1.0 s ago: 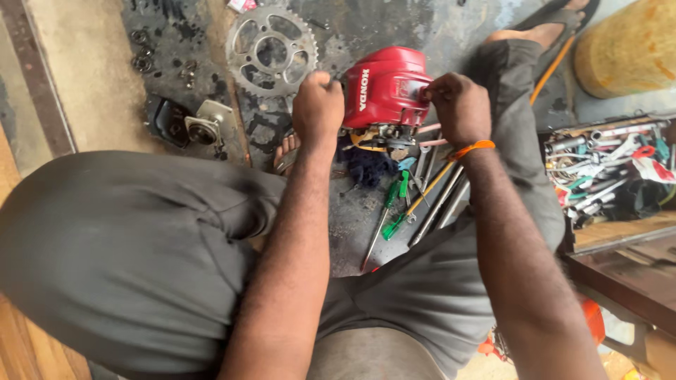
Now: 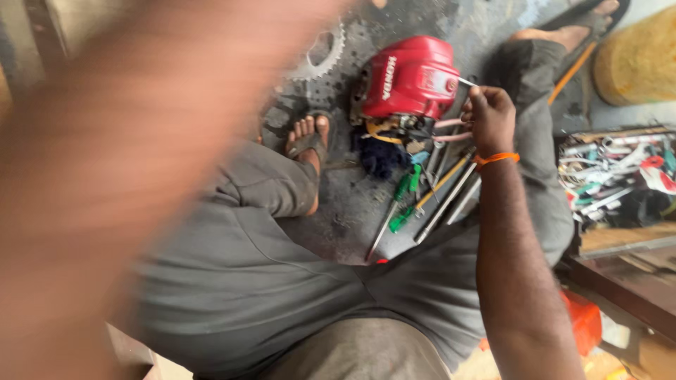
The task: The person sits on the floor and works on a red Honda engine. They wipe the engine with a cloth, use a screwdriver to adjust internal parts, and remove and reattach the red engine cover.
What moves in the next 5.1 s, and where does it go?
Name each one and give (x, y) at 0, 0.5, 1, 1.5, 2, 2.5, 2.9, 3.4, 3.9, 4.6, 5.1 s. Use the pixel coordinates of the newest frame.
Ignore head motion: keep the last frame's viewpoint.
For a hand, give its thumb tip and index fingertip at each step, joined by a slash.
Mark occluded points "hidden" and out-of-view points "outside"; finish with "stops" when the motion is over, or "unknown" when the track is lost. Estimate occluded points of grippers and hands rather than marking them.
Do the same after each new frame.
teal T-handle hex key: (419, 158) (462, 134) (531, 95) (529, 65) (500, 73) (496, 75) (492, 77) (497, 79) (499, 78) (508, 74) (514, 67)
right hand: (469, 90)/(468, 92) (422, 159)/(417, 154) (522, 113)/(528, 97) (528, 74)/(539, 56) (524, 86)/(521, 58) (505, 76)/(512, 41) (500, 71)/(513, 34) (511, 49)/(513, 38) (502, 72)/(509, 44) (504, 71)/(525, 21) (511, 85)/(523, 36)

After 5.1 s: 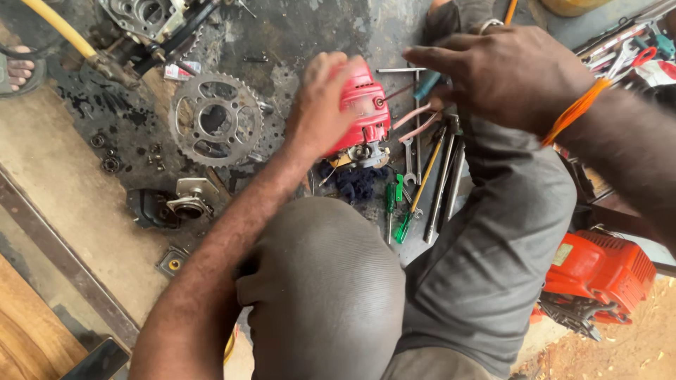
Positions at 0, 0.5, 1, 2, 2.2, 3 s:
left hand: (368, 111)/(363, 68) (366, 141)/(360, 79) (366, 141)/(361, 79) (365, 141)/(328, 51) (362, 142)/(317, 61) (365, 137)/(304, 90)
right hand: (431, 95)/(420, 42) (419, 66)/(418, 34) (420, 50)/(424, 34) (420, 87)/(416, 40) (411, 55)/(416, 37) (414, 50)/(414, 41)

